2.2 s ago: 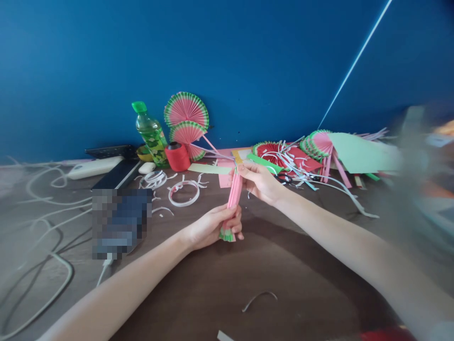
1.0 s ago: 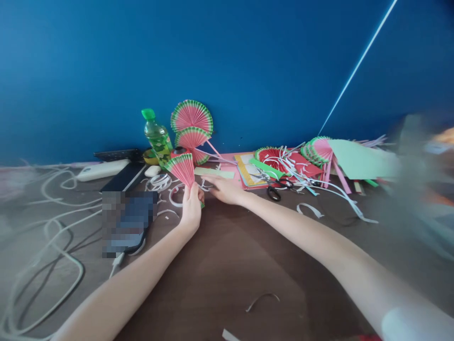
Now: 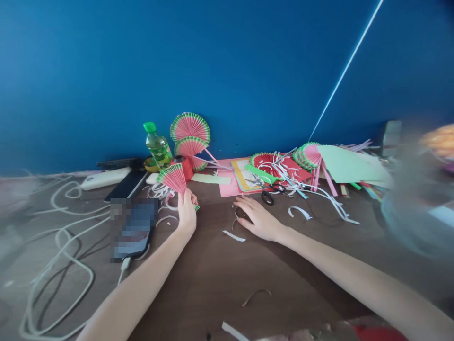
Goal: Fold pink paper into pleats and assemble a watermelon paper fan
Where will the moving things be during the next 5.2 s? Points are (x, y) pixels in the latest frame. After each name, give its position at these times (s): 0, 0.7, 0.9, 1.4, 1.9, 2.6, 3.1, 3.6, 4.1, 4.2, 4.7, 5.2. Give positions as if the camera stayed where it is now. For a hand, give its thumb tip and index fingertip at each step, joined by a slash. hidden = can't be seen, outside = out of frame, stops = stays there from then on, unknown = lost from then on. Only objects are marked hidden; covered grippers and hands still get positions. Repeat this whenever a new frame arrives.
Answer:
pleated pink paper with green edges: (181, 188) (184, 188) (185, 187) (185, 187) (188, 187) (226, 201) (229, 203) (233, 204) (235, 207) (235, 207) (235, 211) (233, 200)
wide white paper scrap: (235, 332) outside hidden hidden hidden hidden hidden hidden hidden hidden hidden hidden
short white paper scrap: (234, 236) (142, 317) hidden hidden hidden hidden hidden hidden hidden hidden hidden hidden
left hand: (191, 191)/(190, 202) (194, 189)/(191, 199) (194, 189)/(190, 199) (194, 189)/(190, 200) (202, 191)/(196, 200) (232, 202)/(229, 216) (235, 204)/(235, 215) (241, 207)/(235, 222) (245, 210)/(238, 228) (246, 211)/(238, 231) (247, 216)/(239, 237) (234, 204)/(241, 209)
right hand: (238, 220)/(233, 206) outside/(136, 333) unknown

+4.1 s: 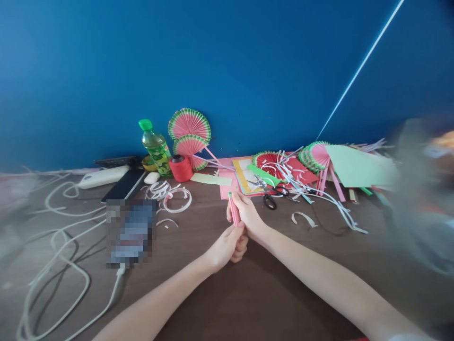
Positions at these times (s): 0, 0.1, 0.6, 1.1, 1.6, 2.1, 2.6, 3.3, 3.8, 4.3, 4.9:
pleated pink paper with green edges: (236, 216) (235, 217) (235, 220) (233, 207) (260, 202) (246, 193) (243, 200) stops
left hand: (246, 220)/(238, 239) (247, 222)/(238, 242) (248, 227)/(239, 248) (234, 212)/(241, 217) (202, 192)/(204, 190) (187, 184)/(193, 182) (185, 183)/(191, 184) (160, 171)/(166, 170) (149, 137)/(156, 137) (186, 138)/(191, 140) (206, 183)/(208, 187)
right hand: (230, 191)/(229, 201) (228, 192)/(227, 203) (224, 196)/(225, 205) (238, 181)/(241, 187) (248, 172)/(248, 174) (235, 174)/(235, 175) (248, 179)/(246, 173) (246, 174)/(241, 178) (245, 177)/(239, 181) (265, 168)/(259, 170) (283, 188)/(276, 186)

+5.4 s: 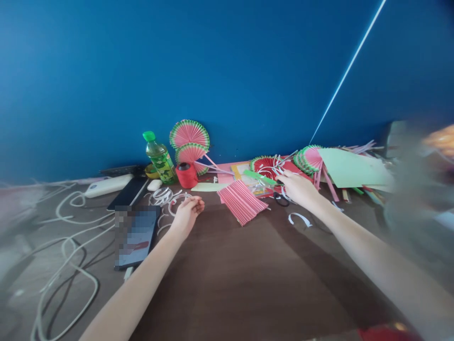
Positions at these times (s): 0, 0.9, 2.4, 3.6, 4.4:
black-handled scissors: (279, 195) (236, 184) (201, 182) (207, 185) (208, 184)
left hand: (198, 200)/(199, 200) (200, 198)/(201, 201) (191, 204)/(191, 208) (201, 214)/(201, 218) (203, 215)/(203, 220)
right hand: (288, 185)/(276, 180) (246, 188)/(237, 180) (198, 182)/(200, 180) (203, 187)/(205, 194) (202, 187)/(203, 192)

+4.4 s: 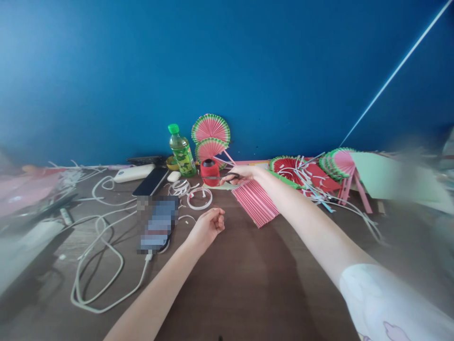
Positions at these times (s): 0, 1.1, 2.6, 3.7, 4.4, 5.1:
pleated pink paper with green edges: (256, 203) (256, 203) (262, 199) (249, 188) (246, 192) (239, 193)
black-handled scissors: (229, 178) (289, 190) (289, 200) stops
left hand: (221, 209)/(221, 213) (236, 207)/(237, 214) (245, 195)/(246, 197) (239, 189)/(229, 181) (249, 190)/(247, 190) (238, 187)/(235, 185)
right hand: (221, 181)/(220, 186) (282, 179)/(275, 176) (266, 182)/(267, 186) (259, 186)/(265, 191) (250, 196)/(254, 201) (258, 204)/(261, 212)

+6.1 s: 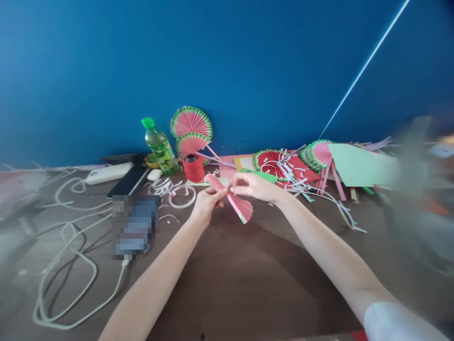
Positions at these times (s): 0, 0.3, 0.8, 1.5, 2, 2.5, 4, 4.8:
pleated pink paper with green edges: (228, 194) (228, 194) (231, 193) (232, 194) (232, 193) (221, 181) (228, 187) (226, 191)
left hand: (231, 190)/(226, 194) (229, 187)/(225, 194) (233, 190)/(227, 189) (236, 193)/(232, 193) (233, 192)/(233, 191) (222, 181)/(220, 180) (231, 191)/(229, 187) (227, 204)/(227, 202)
right hand: (231, 191)/(236, 191) (229, 194)/(236, 194) (233, 191)/(238, 192) (235, 183)/(238, 184) (236, 182)/(239, 184) (228, 190)/(230, 191) (234, 180)/(233, 185) (225, 186)/(229, 188)

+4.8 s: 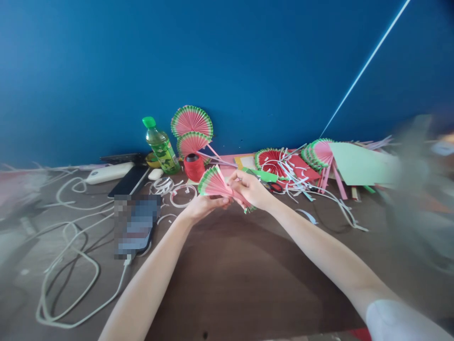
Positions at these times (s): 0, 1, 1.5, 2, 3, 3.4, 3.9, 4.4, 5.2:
pleated pink paper with green edges: (227, 189) (234, 195) (230, 183) (228, 189) (222, 179) (224, 194) (229, 208) (232, 215) (233, 215)
left hand: (228, 203)/(228, 201) (230, 193)/(228, 197) (227, 186)/(227, 189) (224, 189)/(223, 190) (227, 187)/(225, 191) (221, 197)/(219, 204) (230, 202)/(227, 205) (230, 206)/(227, 211) (226, 206)/(230, 207)
right hand: (226, 185)/(231, 187) (234, 188)/(234, 188) (233, 175)/(237, 178) (230, 179)/(233, 181) (229, 187)/(231, 188) (230, 196)/(231, 197) (232, 205)/(231, 207) (236, 206)/(233, 210) (231, 206)/(230, 203)

